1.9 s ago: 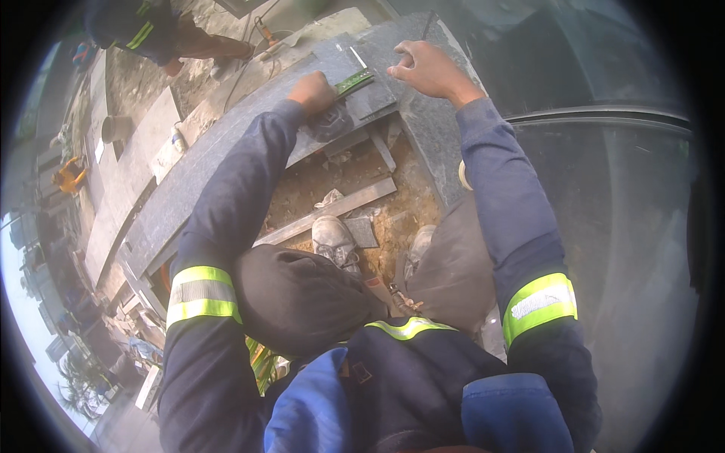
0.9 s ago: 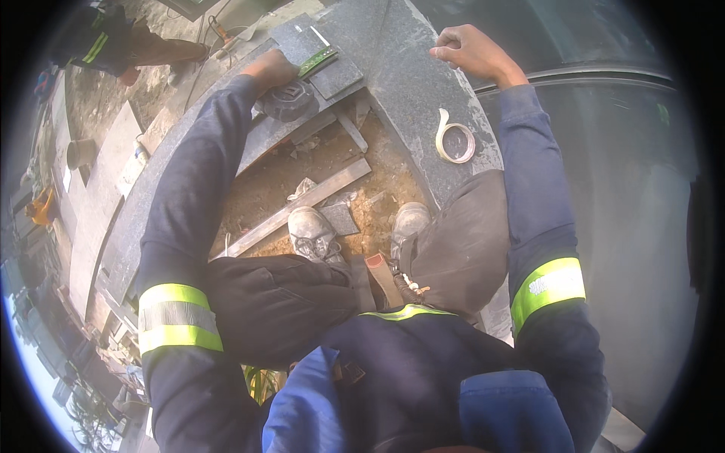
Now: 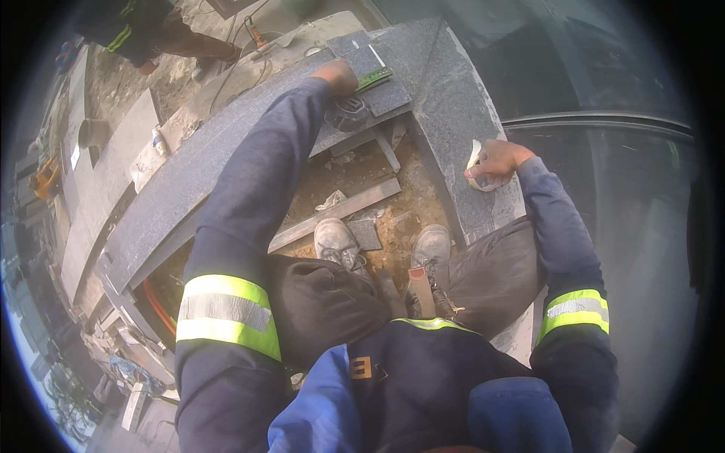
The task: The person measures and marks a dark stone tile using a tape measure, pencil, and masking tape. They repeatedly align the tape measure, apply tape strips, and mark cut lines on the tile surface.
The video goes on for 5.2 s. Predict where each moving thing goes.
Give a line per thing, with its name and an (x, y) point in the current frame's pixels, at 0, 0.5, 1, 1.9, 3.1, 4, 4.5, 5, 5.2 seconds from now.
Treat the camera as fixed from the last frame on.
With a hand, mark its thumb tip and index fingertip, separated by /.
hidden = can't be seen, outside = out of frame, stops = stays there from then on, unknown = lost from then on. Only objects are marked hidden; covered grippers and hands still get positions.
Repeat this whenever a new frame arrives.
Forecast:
tape measure with green blade: (349, 111) (346, 113) (323, 82) (333, 109) (321, 107) (320, 114) (321, 113) (320, 112) (319, 107)
roll of masking tape: (485, 172) (444, 136) (380, 103) (385, 100) (370, 114) stops
left hand: (345, 87)/(342, 86) (349, 90)/(339, 87) (338, 58)/(340, 63) (358, 74)/(355, 86) (339, 74)/(327, 82) (339, 86)/(331, 97) (339, 85)/(330, 94) (336, 82)/(329, 92) (338, 78)/(334, 90)
right hand: (467, 170)/(486, 171) (434, 146)/(438, 148) (374, 113)/(370, 109) (373, 113)/(374, 111) (351, 120)/(359, 105) (357, 122)/(358, 110) (356, 124)/(362, 114) stops

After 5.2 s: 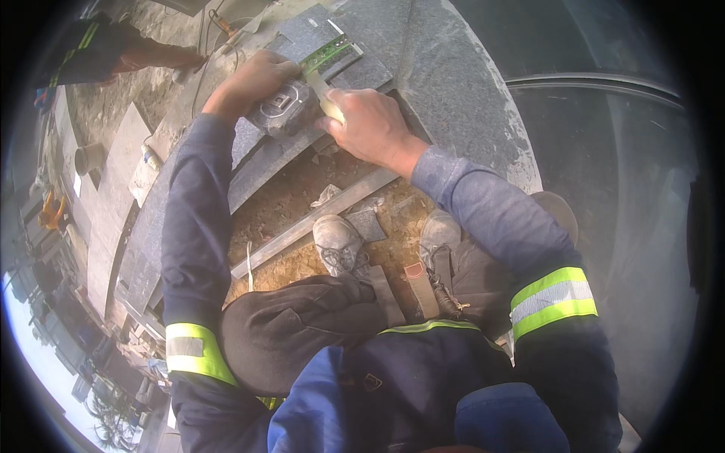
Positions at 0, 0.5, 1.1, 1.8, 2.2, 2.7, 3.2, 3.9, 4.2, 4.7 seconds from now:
tape measure with green blade: (284, 106) (282, 117) (283, 96) (249, 115) (260, 121) (264, 119) (280, 106) (283, 105) (285, 100) (290, 97)
roll of masking tape: (332, 110) (329, 110) (331, 102) (330, 76) (321, 91) (310, 90) (319, 96) (326, 97) (324, 94) (345, 112)
left hand: (297, 69)/(297, 81) (301, 72)/(304, 86) (293, 54)/(290, 71) (250, 69)/(257, 80) (245, 82)/(245, 89) (263, 74)/(261, 67) (300, 68)/(296, 71) (298, 61)/(278, 52) (312, 58)/(281, 52) (313, 56)/(288, 54)
right hand: (323, 124)/(330, 104) (320, 121)/(327, 99) (315, 115)/(324, 91) (328, 78)/(325, 65) (327, 94)/(323, 80) (319, 92)/(314, 75) (317, 102)/(308, 80) (320, 102)/(323, 82) (319, 97)/(321, 79) (348, 115)/(345, 103)

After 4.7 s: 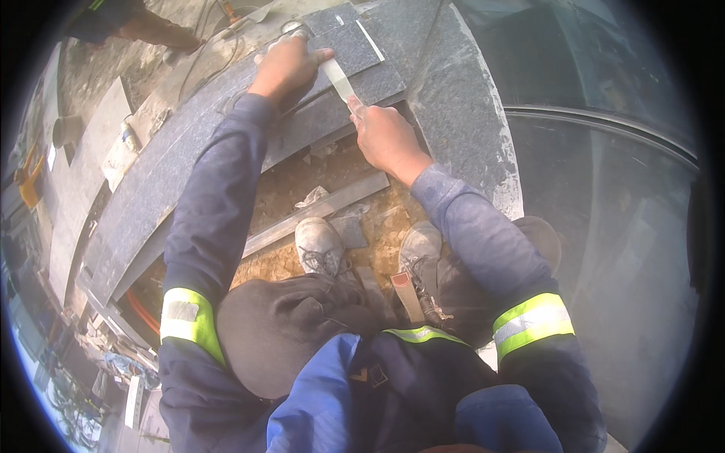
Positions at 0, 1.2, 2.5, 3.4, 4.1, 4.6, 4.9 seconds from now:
tape measure with green blade: (297, 91) hidden (193, 132) (362, 213) (316, 237) (272, 189) (279, 185)
roll of masking tape: (359, 114) (405, 182) (523, 124) (491, 186) hidden hidden hidden
left hand: (331, 54)/(303, 46) (340, 48)/(319, 54) (215, 128)/(170, 120) (372, 230)/(374, 186) (334, 204)/(328, 219) (287, 163)/(281, 173) (293, 159)/(289, 163)
right hand: (356, 118)/(353, 106) (420, 149)/(408, 158) (515, 115)/(519, 106) (376, 200)/(376, 191) (443, 147)/(456, 131) (439, 148)/(464, 119) (435, 151)/(460, 119)

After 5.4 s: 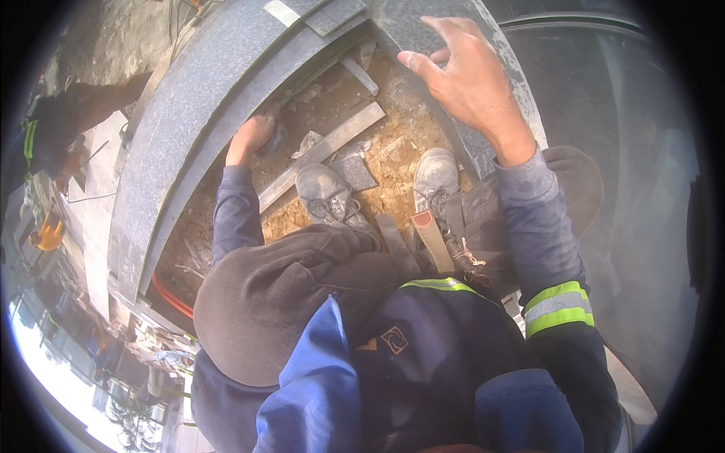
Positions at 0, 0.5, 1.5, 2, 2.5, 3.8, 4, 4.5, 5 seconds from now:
tape measure with green blade: (270, 138) (268, 139) (222, 142) (222, 143) (273, 173) (278, 137) (278, 136) (280, 134) (277, 190)
left hand: (273, 116)/(275, 111) (276, 113)/(274, 114) (226, 91)/(226, 101) (225, 91)/(222, 104) (283, 134)/(281, 141) (280, 98)/(281, 92) (282, 98)/(284, 94) (284, 102)/(280, 97) (287, 137)/(282, 151)
right hand: (404, 56)/(428, 20) (406, 57)/(428, 19) (414, 60)/(432, 22) (412, 61)/(426, 21) (410, 63)/(426, 22) (389, 86)/(400, 46) (391, 85)/(401, 44) (393, 85)/(404, 45) (407, 70)/(419, 27)

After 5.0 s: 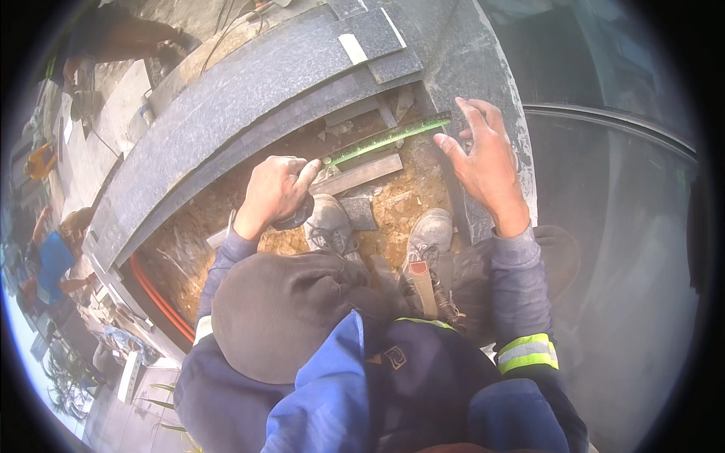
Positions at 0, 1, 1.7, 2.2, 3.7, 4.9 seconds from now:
tape measure with green blade: (293, 211) (269, 126) (261, 137) (245, 143) (243, 131) (259, 124)
roll of masking tape: (500, 161) (496, 157) (399, 137) (305, 133) (280, 117) (296, 124)
left hand: (318, 164)/(306, 175) (282, 86)/(262, 100) (284, 86)/(268, 108) (249, 79)/(262, 104) (244, 71)/(267, 81) (260, 68)/(278, 84)
right hand: (442, 137)/(462, 101) (475, 142)/(495, 122) (397, 135)/(400, 135) (300, 111)/(301, 119) (272, 93)/(279, 106) (289, 103)/(297, 117)

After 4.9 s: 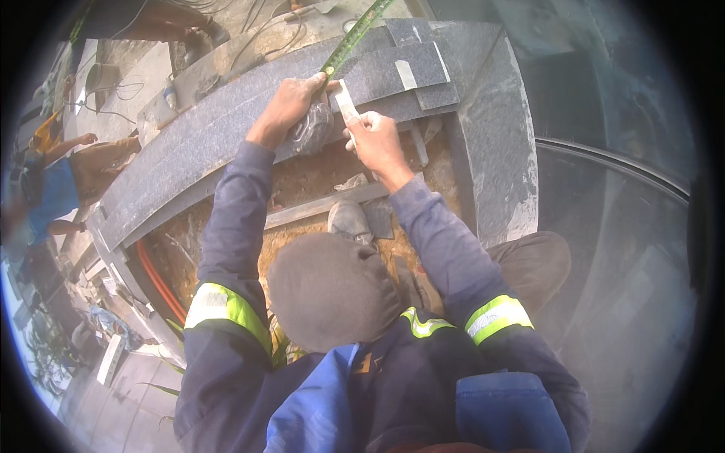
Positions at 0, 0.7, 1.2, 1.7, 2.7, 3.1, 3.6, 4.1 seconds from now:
tape measure with green blade: (312, 128) (311, 124) (312, 127) (318, 116) (303, 112) (306, 107) (313, 110) (313, 109)
roll of masking tape: (356, 136) (356, 153) (359, 152) (358, 151) (366, 134) (372, 131) (348, 147) (354, 147)
left hand: (322, 76)/(333, 94) (323, 75)/(335, 86) (326, 80)/(333, 92) (322, 77)/(335, 89) (298, 73)/(311, 78) (305, 74)/(311, 73) (316, 73)/(328, 80) (321, 78)/(321, 75)
right hand: (344, 115)/(347, 128) (350, 118)/(346, 133) (349, 115)/(345, 123) (349, 117)/(345, 129) (337, 98)/(364, 83) (349, 100)/(371, 90) (353, 123)/(357, 123) (347, 111)/(345, 126)

